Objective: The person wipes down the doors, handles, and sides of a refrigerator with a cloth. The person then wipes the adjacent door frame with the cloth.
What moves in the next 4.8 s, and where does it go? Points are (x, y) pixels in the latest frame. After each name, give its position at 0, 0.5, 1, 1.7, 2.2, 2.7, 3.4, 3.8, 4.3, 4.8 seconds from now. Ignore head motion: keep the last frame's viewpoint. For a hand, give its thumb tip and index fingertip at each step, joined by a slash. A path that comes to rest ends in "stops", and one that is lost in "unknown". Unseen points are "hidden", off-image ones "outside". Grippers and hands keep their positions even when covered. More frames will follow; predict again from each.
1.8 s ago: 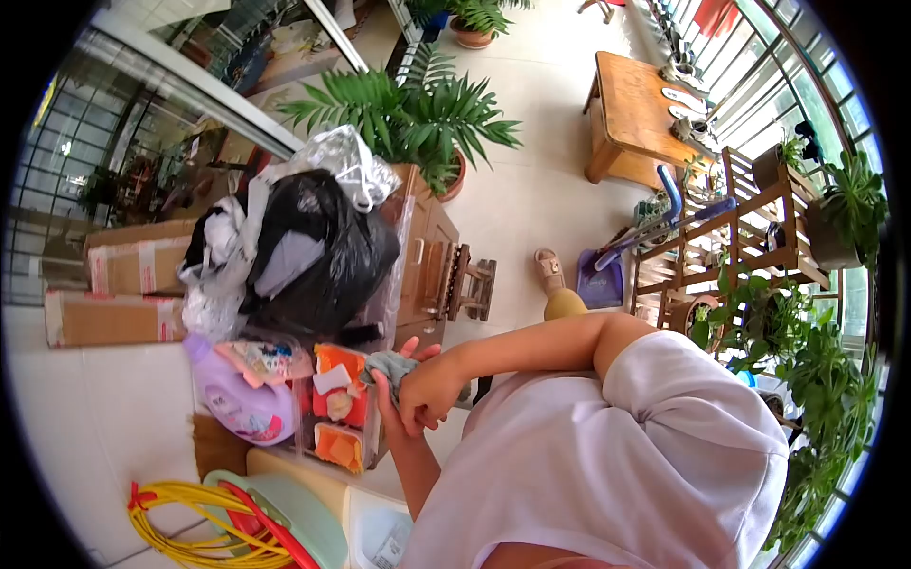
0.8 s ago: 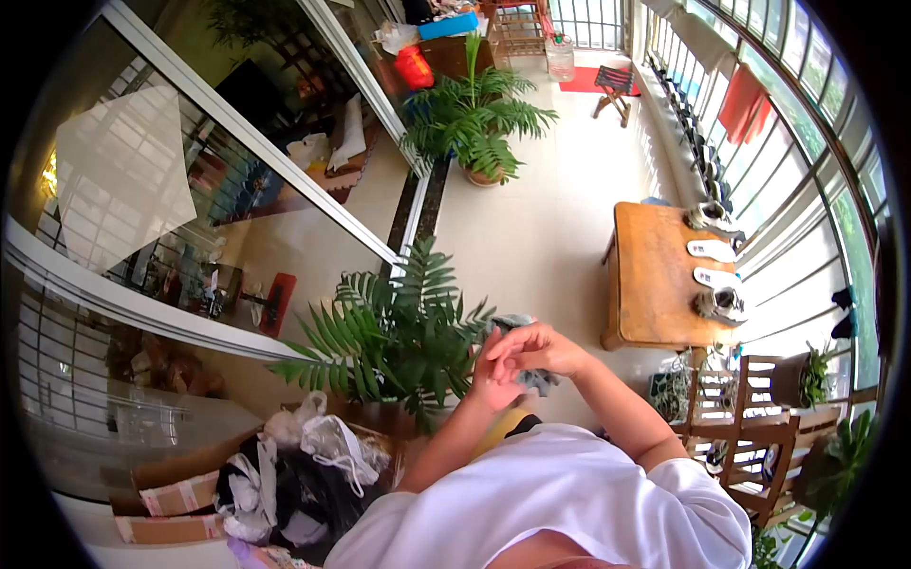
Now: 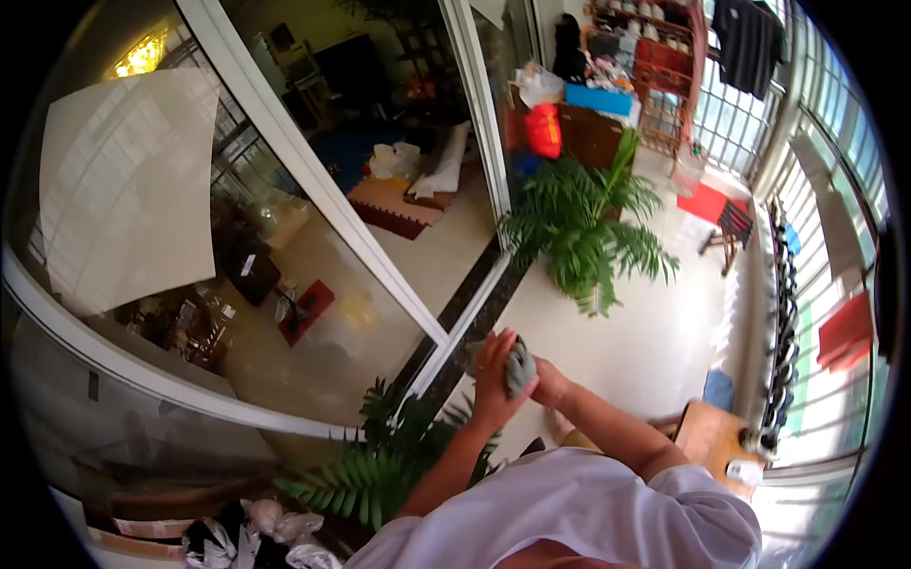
gray-green cleaning cloth: (515, 366) (494, 242) (422, 184) (339, 172) (324, 172) (292, 197) (245, 268) (220, 287) (195, 319) (159, 354)
left hand: (534, 377)/(511, 335) (502, 241)/(506, 242) (419, 182)/(428, 182) (333, 189)/(337, 194) (326, 170)/(328, 176) (285, 202)/(285, 204) (245, 263)/(228, 276) (220, 284)/(205, 292) (192, 320)/(192, 324) (153, 365)/(157, 364)
right hand: (514, 355)/(496, 352) (500, 228)/(479, 234) (416, 175)/(412, 183) (336, 166)/(333, 176) (323, 168)/(324, 173) (294, 188)/(295, 192) (251, 264)/(247, 268) (222, 287)/(220, 293) (198, 316)/(195, 322) (152, 351)/(153, 354)

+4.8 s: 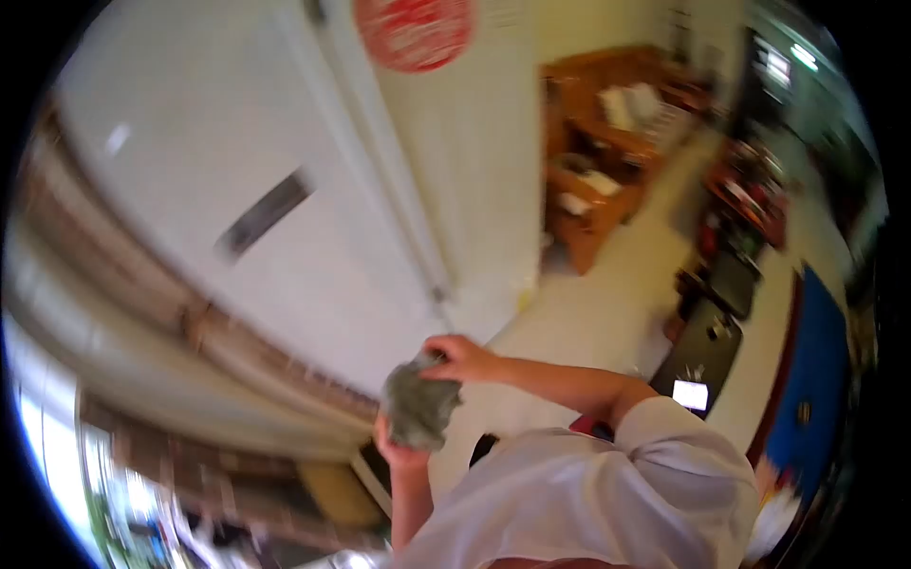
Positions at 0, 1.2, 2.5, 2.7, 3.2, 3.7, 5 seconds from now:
gray-green cleaning cloth: (419, 403) (576, 251) (438, 115) (426, 42) outside outside outside
left hand: (376, 410)/(403, 382) (559, 273)/(552, 236) (225, 141)/(211, 126) (187, 156)/(170, 142) (191, 155)/(173, 140) (182, 151)/(163, 139) (292, 63)/(258, 48)
right hand: (420, 378)/(426, 360) (581, 218)/(574, 205) (446, 110)/(442, 92) (433, 42)/(437, 21) outside outside outside

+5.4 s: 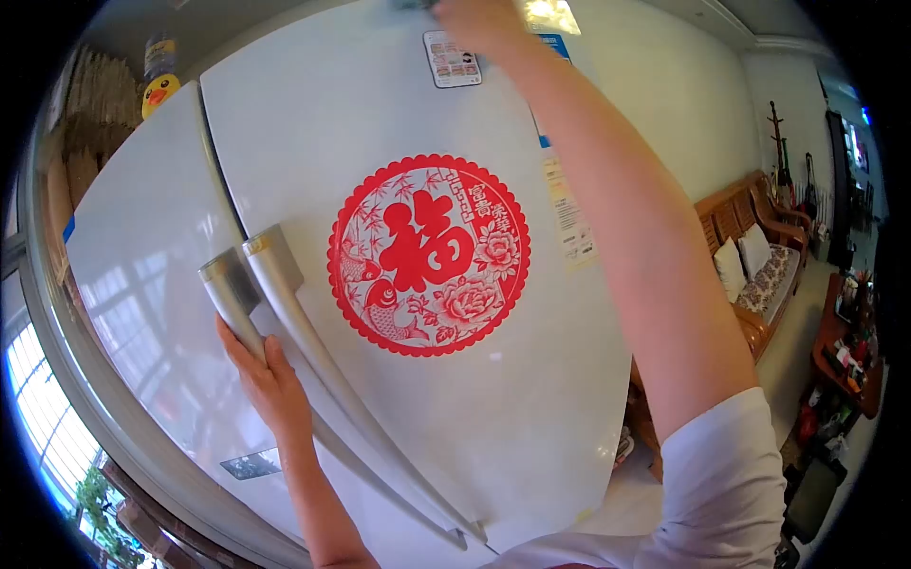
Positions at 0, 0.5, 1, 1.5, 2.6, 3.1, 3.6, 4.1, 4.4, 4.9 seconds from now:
gray-green cleaning cloth: (419, 4) (527, 15) (607, 225) (540, 200) (268, 164) (188, 278) (147, 314) (99, 217) (128, 172) (211, 382)
left hand: (263, 339)/(220, 317) (262, 338)/(222, 318) (262, 336)/(219, 317) (263, 339)/(221, 319) (266, 341)/(221, 320) (246, 380)/(194, 363) (180, 310)/(159, 301) (129, 198)/(113, 182) (139, 175)/(134, 149) (247, 409)/(230, 390)
right hand: (469, 9)/outside (528, 17)/outside (604, 250)/(618, 217) (544, 231)/(541, 189) (278, 178)/(259, 145) (197, 270)/(207, 264) (223, 308)/(202, 263) (250, 303)/(205, 272) (252, 303)/(204, 274) (245, 302)/(199, 278)

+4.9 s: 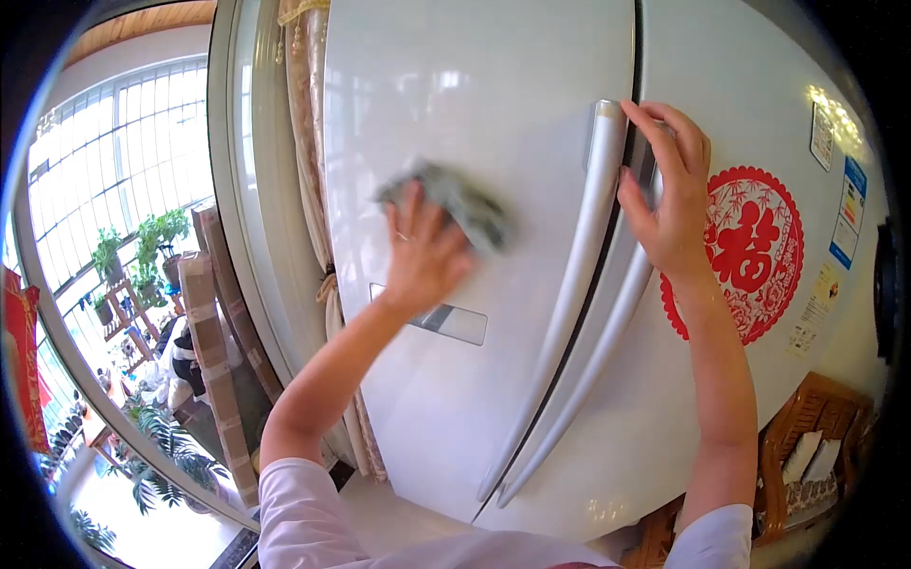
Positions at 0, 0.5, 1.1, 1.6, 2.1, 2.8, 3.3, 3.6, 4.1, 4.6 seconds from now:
gray-green cleaning cloth: (448, 203) (564, 66) (403, 175) (344, 331) (530, 200) (519, 192) (538, 287) (510, 377) (588, 212) (554, 339)
left hand: (469, 254)/(464, 224) (572, 106)/(589, 68) (422, 214)/(414, 178) (359, 337)/(348, 331) (560, 264)/(555, 224) (527, 245)/(538, 224) (540, 327)/(537, 316) (512, 394)/(517, 381) (594, 264)/(582, 231) (550, 364)/(553, 346)
right hand: (635, 169)/(630, 111) (647, 159)/(642, 110) (634, 155)/(622, 112) (622, 155)/(618, 112) (628, 153)/(624, 112) (628, 151)/(626, 111) (618, 144)/(627, 102) (618, 145)/(618, 104) (623, 150)/(621, 109) (698, 179)/(672, 113)

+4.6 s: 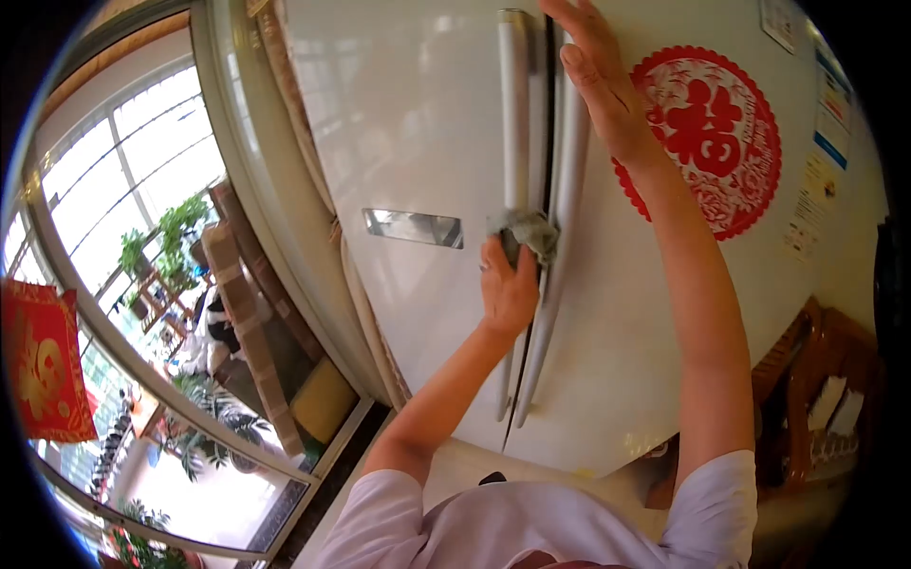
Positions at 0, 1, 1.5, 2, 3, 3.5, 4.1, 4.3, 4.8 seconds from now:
gray-green cleaning cloth: (522, 235) (706, 162) (685, 84) (632, 244) (763, 311) (722, 277) (616, 225) (564, 190) (549, 352)
left hand: (522, 259)/(522, 241) (644, 194)/(627, 137) (584, 193)/(556, 137) (586, 193)/(553, 139) (591, 188)/(559, 142) (587, 195)/(552, 146) (495, 305)/(514, 302) (494, 306)/(517, 315) (503, 309)/(509, 308)
right hand: (570, 47)/(549, 4) (744, 143)/(733, 121) (646, 108)/(639, 57) (613, 280)/(589, 256) (750, 301)/(776, 302) (703, 283)/(717, 263) (614, 240)/(615, 222) (554, 211)/(588, 174) (533, 365)/(541, 346)

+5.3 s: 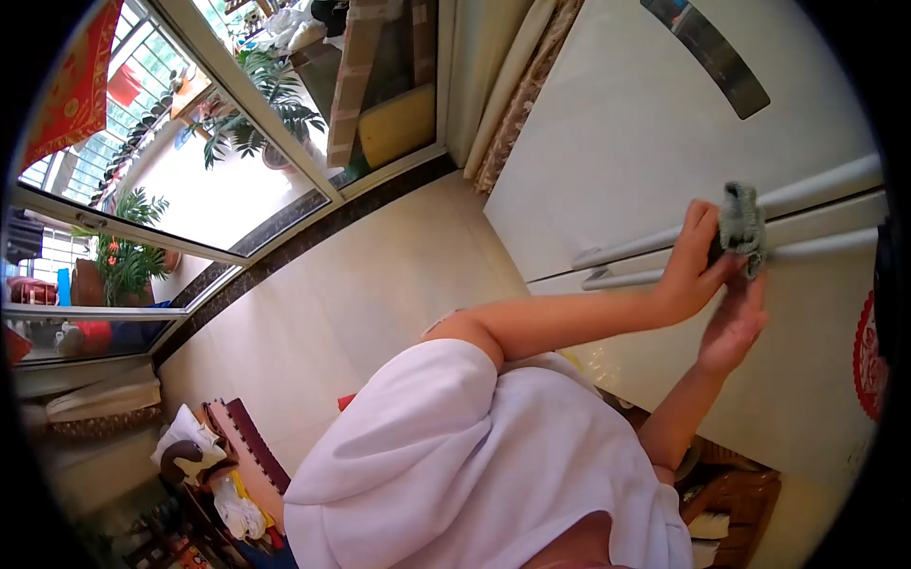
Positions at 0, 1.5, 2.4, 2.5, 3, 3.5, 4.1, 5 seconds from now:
gray-green cleaning cloth: (740, 228) (786, 210) (843, 183) (835, 190) (698, 214) (769, 215) (747, 139) (679, 148)
left hand: (732, 261)/(732, 220) (776, 243)/(786, 228) (830, 219)/(845, 199) (819, 224)/(831, 200) (702, 217)/(698, 200) (764, 220)/(782, 213) (759, 179)/(768, 173) (681, 164)/(699, 136)
right hand: (761, 311)/(752, 254) (771, 262)/(776, 256) (767, 257)/(776, 250) (772, 259)/(771, 250) (766, 265)/(768, 243) (774, 268)/(777, 247) (771, 265)/(765, 247) (774, 265)/(775, 245)

